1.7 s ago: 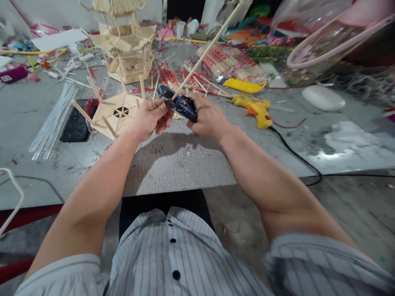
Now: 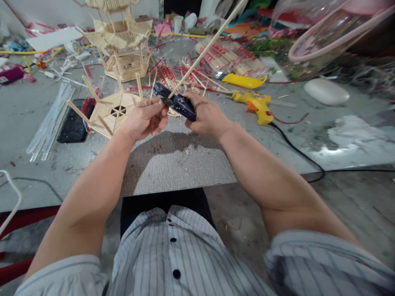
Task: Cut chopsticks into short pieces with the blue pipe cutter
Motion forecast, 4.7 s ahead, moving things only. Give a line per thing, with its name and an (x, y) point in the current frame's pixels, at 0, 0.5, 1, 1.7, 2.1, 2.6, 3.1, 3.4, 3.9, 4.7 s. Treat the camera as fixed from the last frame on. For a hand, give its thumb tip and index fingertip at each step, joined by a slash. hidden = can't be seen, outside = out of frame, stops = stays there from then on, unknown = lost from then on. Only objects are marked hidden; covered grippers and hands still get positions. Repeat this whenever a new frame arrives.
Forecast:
blue pipe cutter: (177, 103) (177, 104) (177, 105) (175, 104) (176, 103) (175, 104) (175, 104) (176, 104) (187, 114) (188, 130)
wooden chopstick: (206, 49) (206, 50) (207, 52) (202, 51) (203, 51) (204, 51) (204, 50) (204, 51) (189, 72) (183, 105)
left hand: (163, 100)/(166, 113) (165, 101)/(162, 115) (166, 101)/(163, 115) (167, 100)/(164, 115) (165, 101)/(164, 116) (165, 101)/(165, 116) (166, 101)/(163, 116) (166, 101)/(163, 115) (169, 105)/(166, 118) (164, 126)/(161, 127)
right hand: (182, 122)/(175, 100) (182, 123)/(173, 102) (185, 125)/(172, 103) (186, 123)/(175, 101) (187, 123)/(178, 99) (187, 123)/(177, 101) (186, 122)/(178, 101) (185, 121)/(178, 102) (184, 130)/(189, 128) (183, 140)/(188, 140)

